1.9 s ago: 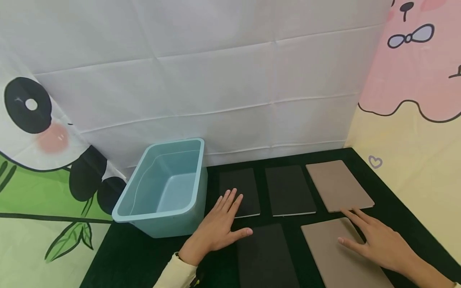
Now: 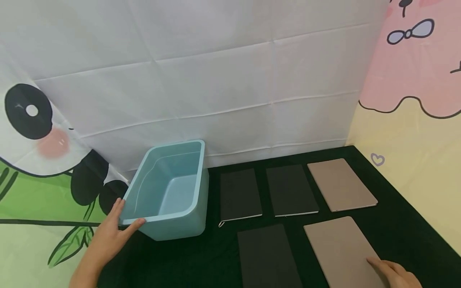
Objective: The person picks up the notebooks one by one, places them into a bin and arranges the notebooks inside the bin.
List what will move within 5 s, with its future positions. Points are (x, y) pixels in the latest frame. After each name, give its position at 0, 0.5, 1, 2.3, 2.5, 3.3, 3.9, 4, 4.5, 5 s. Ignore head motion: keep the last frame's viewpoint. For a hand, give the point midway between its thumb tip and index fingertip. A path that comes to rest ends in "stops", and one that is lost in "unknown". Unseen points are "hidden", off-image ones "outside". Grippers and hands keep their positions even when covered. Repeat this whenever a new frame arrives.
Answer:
tan notebook: (346, 255) (345, 256) hidden (251, 176) (233, 166) (179, 161) (171, 169) (170, 172) (169, 179) (167, 185)

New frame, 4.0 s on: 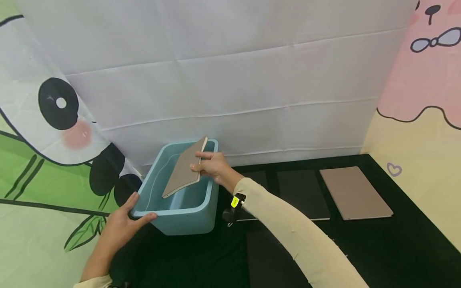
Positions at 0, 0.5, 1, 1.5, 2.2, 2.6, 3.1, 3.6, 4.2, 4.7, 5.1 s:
tan notebook: (184, 169) (183, 175) (181, 181) (193, 192) stops
right hand: (187, 159) (181, 165) (177, 169) (181, 164) (244, 172) (274, 193) (283, 222) (281, 240) (278, 250) stops

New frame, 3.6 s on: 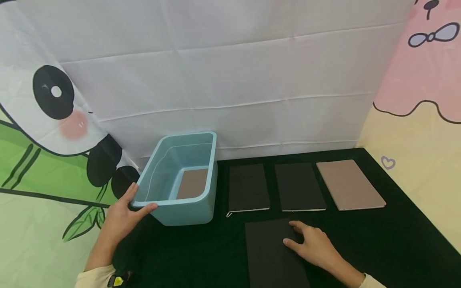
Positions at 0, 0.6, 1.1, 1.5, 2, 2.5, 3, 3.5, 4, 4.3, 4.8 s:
black notebook with ribbon: (274, 255) (274, 255) (273, 254) (272, 251) (272, 250) (271, 249) (275, 242) (278, 215) (266, 189) (257, 174) (234, 154)
right hand: (279, 231) (276, 240) (274, 240) (273, 242) (274, 241) (274, 236) (278, 221) (284, 194) (277, 171) (268, 156) (246, 135)

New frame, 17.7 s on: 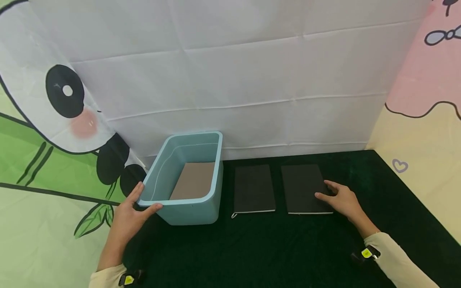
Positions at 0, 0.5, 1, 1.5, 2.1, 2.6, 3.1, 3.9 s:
black notebook: (305, 189) (305, 189) (305, 189) (305, 188) (304, 186) (303, 183) (299, 171) (250, 146)
right hand: (312, 187) (312, 194) (310, 194) (309, 194) (309, 192) (312, 182) (311, 174) (265, 147)

